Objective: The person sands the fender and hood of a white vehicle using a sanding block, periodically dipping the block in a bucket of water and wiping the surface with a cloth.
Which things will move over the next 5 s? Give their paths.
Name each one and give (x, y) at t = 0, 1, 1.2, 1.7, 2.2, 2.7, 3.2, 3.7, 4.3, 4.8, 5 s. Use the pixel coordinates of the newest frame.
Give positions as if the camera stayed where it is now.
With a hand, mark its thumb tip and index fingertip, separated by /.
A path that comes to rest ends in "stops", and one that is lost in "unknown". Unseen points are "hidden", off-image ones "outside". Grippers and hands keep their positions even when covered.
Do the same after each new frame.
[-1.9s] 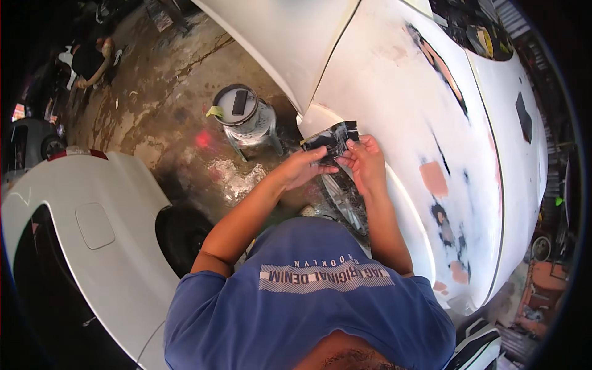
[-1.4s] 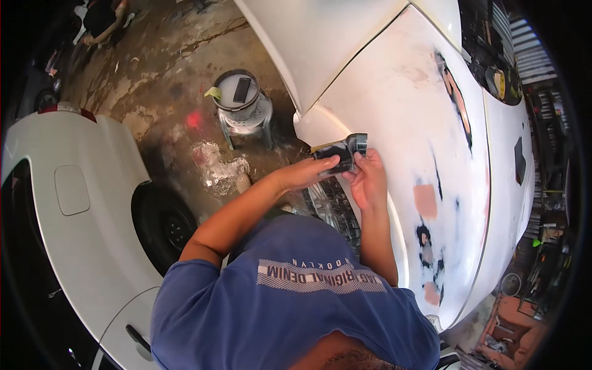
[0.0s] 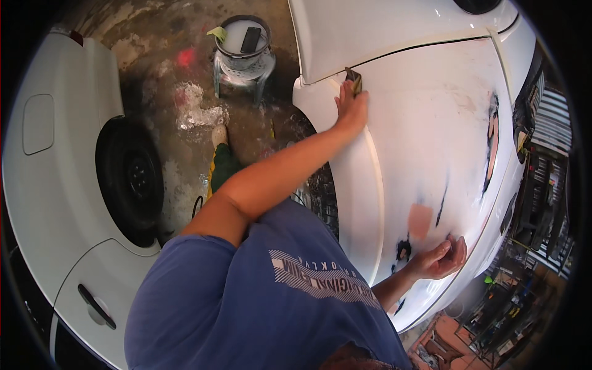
black sandpaper sheet: (353, 80) (360, 87) (362, 88) (351, 86) (343, 78) (385, 152) (319, 165) (343, 191) (363, 246) (366, 247) (355, 237)
left hand: (367, 92)/(353, 81) (372, 100)/(356, 90) (375, 100)/(359, 90) (366, 95)/(351, 89) (355, 87)/(344, 82) (370, 178)/(385, 145) (313, 169)/(316, 157) (340, 187)/(345, 179) (359, 235)/(363, 233) (357, 242)/(356, 242) (350, 229)/(350, 230)
right hand: (450, 245)/(460, 239) (449, 244)/(460, 238) (448, 243)/(459, 238) (449, 242)/(460, 237) (448, 243)/(459, 237) (445, 245)/(454, 237) (328, 167)/(330, 161) (355, 198)/(349, 196) (369, 259)/(368, 252) (364, 262)/(365, 255) (354, 252)/(354, 245)

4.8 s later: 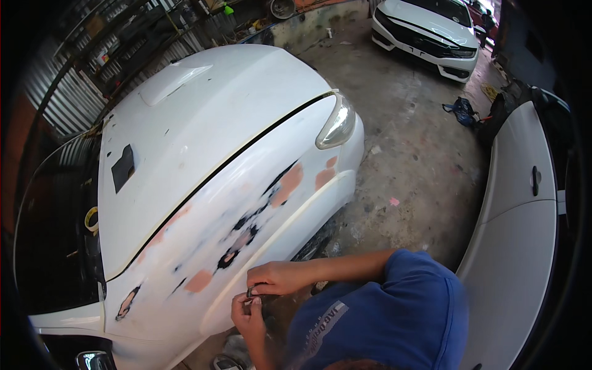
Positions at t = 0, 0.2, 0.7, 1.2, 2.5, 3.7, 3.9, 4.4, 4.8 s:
black sandpaper sheet: (250, 296) (251, 306) (238, 351) (199, 324) (200, 323) (195, 327) (197, 324) (203, 334) (254, 353)
left hand: (255, 299)/(255, 299) (251, 310)/(252, 310) (242, 354)/(243, 353) (318, 354)/(323, 351) (348, 356)/(351, 352) (353, 357)/(356, 354) (353, 356)/(357, 353) (340, 365)/(342, 363) (272, 368)/(262, 360)
right hand: (257, 295)/(256, 290) (258, 307)/(257, 303) (239, 359)/(237, 354) (198, 323)/(198, 323) (196, 321)/(198, 323) (193, 326)/(192, 328) (195, 322)/(195, 324) (203, 333)/(202, 334) (237, 345)/(232, 339)

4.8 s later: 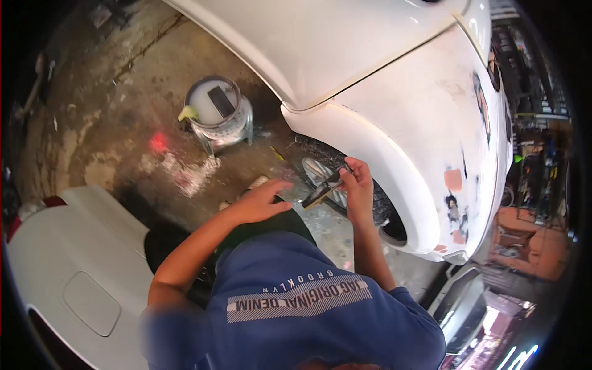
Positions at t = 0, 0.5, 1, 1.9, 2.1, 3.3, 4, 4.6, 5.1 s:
black sandpaper sheet: (326, 188) (368, 185) (378, 183) (375, 176) (370, 174) (254, 115) (195, 91) (198, 96) (200, 102)
left hand: (286, 203)/(288, 184) (352, 131)/(332, 109) (366, 135)/(339, 115) (349, 112)/(342, 105) (358, 107)/(348, 98) (238, 106)/(244, 114) (186, 99)/(191, 100) (182, 92)/(190, 89) (183, 103)/(186, 105)
right hand: (344, 170)/(347, 162) (390, 176)/(393, 167) (401, 173)/(404, 165) (398, 166)/(400, 158) (390, 164)/(392, 155) (266, 119)/(266, 123) (191, 106)/(199, 106) (223, 95)/(220, 85) (212, 106)/(213, 109)

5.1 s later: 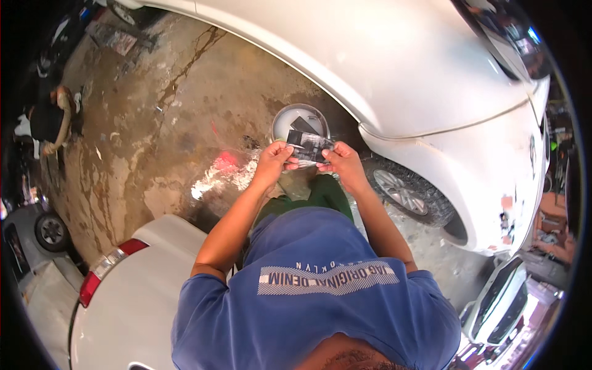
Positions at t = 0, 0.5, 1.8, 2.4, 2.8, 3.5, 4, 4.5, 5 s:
black sandpaper sheet: (310, 146) (304, 155) (321, 113) (327, 116) (311, 119) (299, 130) (255, 183) (283, 202) (288, 205)
black sanding block: (303, 126) (303, 126) (323, 117) (329, 120) (313, 124) (300, 132) (255, 183) (282, 202) (288, 205)
yellow-green cloth: (278, 146) (278, 146) (278, 146) (278, 146) (278, 146) (277, 147) (276, 148) (307, 146) (313, 151)
left hand: (291, 147)/(292, 148) (299, 140)/(304, 143) (308, 102)/(318, 99) (319, 103)/(330, 100) (310, 107)/(315, 96) (294, 112)/(304, 110) (245, 177)/(241, 174) (270, 199)/(270, 197) (275, 201)/(274, 199)
right hand: (325, 152)/(325, 154) (322, 168)/(312, 164) (325, 129)/(334, 110) (328, 136)/(342, 119) (333, 128)/(336, 114) (306, 129)/(305, 134) (278, 149)/(281, 138) (303, 129)/(307, 133) (299, 157)/(306, 148)

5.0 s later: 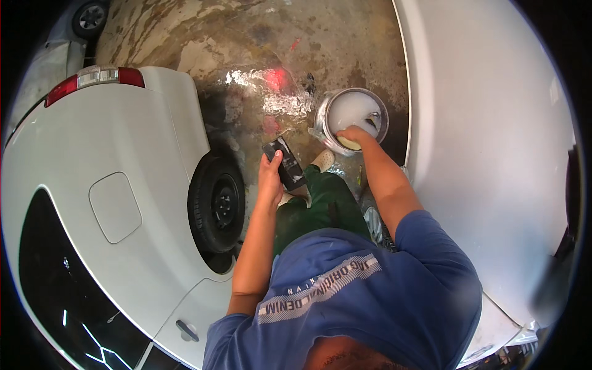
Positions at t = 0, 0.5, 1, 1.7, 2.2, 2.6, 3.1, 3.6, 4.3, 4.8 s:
black sandpaper sheet: (286, 164) (278, 168) (277, 200) (356, 274) (425, 328) (430, 323) (416, 323) (429, 317) (422, 325) (411, 323)
black sanding block: (286, 164) (278, 168) (277, 200) (356, 274) (425, 328) (430, 323) (416, 323) (429, 317) (422, 325) (411, 323)
yellow-green cloth: (349, 142) (345, 131) (369, 131) (407, 366) outside outside outside (435, 366) stops
left hand: (279, 150)/(280, 146) (273, 157)/(273, 149) (277, 192)/(278, 181) (363, 274)/(367, 252) (429, 333)/(431, 319) (434, 330)/(433, 320) (426, 329)/(428, 322) (436, 324)/(439, 314) (431, 332)/(433, 322) (424, 330)/(426, 322)
right hand: (334, 134)/(346, 134) (348, 116)/(340, 117) (388, 127)/(383, 116) (414, 360)/(435, 343) (436, 359)/(447, 363) (440, 366)/outside (443, 364)/(452, 366) (438, 357)/(445, 359) stops

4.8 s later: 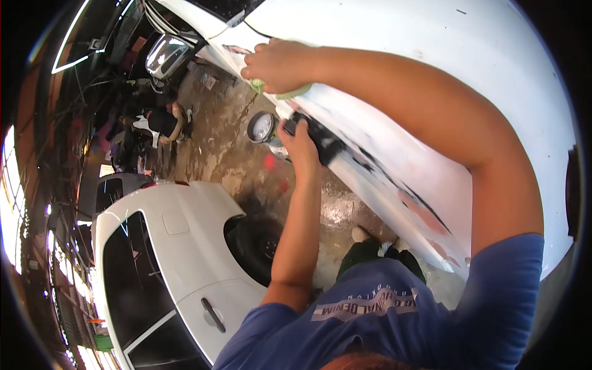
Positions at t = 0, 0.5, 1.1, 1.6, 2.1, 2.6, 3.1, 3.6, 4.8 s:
black sandpaper sheet: (317, 138) (296, 122) (305, 130) (319, 143) (289, 120) (319, 140) (288, 119) (316, 131) (296, 107)
black sanding block: (315, 138) (294, 122) (303, 130) (317, 143) (287, 120) (317, 140) (286, 119) (314, 131) (296, 107)
yellow-green cloth: (266, 88) (266, 87) (266, 86) (267, 90) (264, 89) (269, 88) (264, 91) (270, 88) (277, 81)
left hand: (295, 117)/(281, 114) (289, 112)/(276, 111) (294, 117)/(282, 115) (299, 121)/(284, 118) (282, 108)/(269, 108) (299, 119)/(285, 117) (280, 106)/(267, 105) (298, 111)/(282, 111) (282, 102)/(269, 104)

